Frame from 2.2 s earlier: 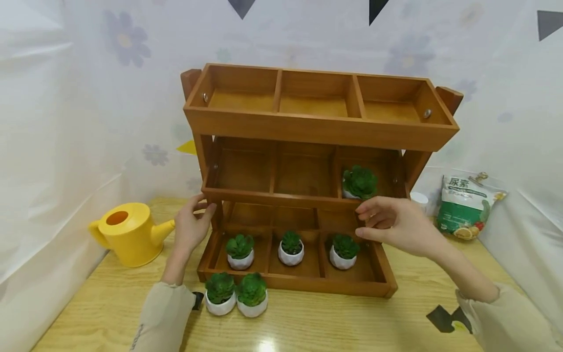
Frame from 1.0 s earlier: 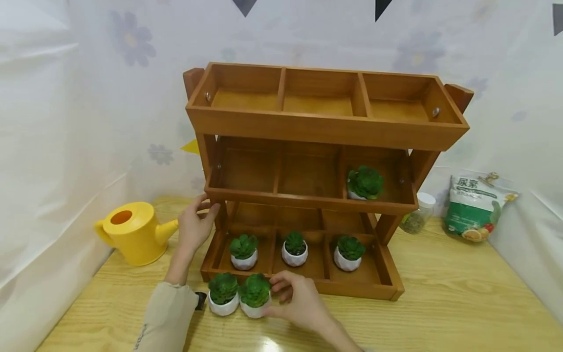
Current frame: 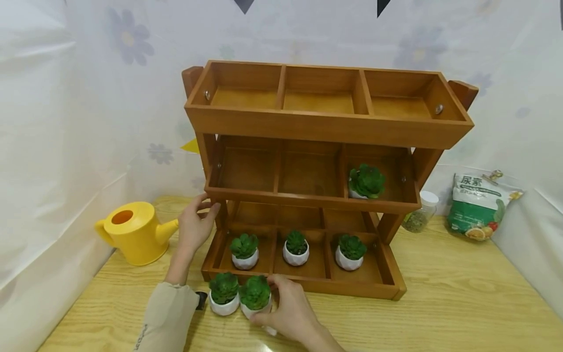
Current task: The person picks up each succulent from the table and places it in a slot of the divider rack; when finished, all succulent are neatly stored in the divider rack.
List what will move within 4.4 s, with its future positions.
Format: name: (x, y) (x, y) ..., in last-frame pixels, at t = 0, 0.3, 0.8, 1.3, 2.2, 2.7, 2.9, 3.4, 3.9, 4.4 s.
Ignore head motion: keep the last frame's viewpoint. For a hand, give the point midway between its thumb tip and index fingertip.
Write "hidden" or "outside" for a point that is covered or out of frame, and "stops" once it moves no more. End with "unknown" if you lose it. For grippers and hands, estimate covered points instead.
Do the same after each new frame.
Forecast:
green succulent in white pot: (256, 298) (256, 299) (256, 299) (258, 298) (271, 258) (296, 211) (305, 193) (310, 171) (304, 160) (294, 159)
right hand: (259, 300) (258, 301) (258, 301) (258, 301) (275, 258) (301, 210) (307, 194) (314, 169) (309, 146) (300, 146)

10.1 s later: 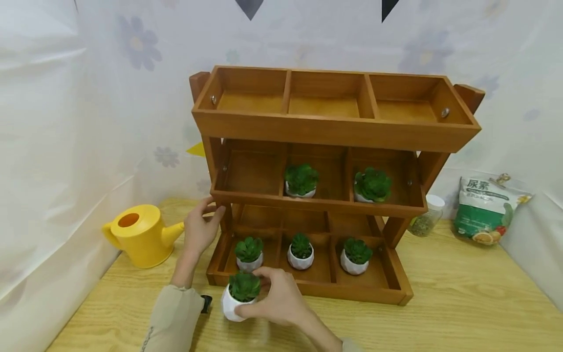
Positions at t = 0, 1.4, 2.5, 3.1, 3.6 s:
green succulent in white pot: (240, 296) (246, 181) (240, 156) (238, 159) (236, 176)
right hand: (245, 291) (251, 178) (243, 147) (240, 154) (236, 173)

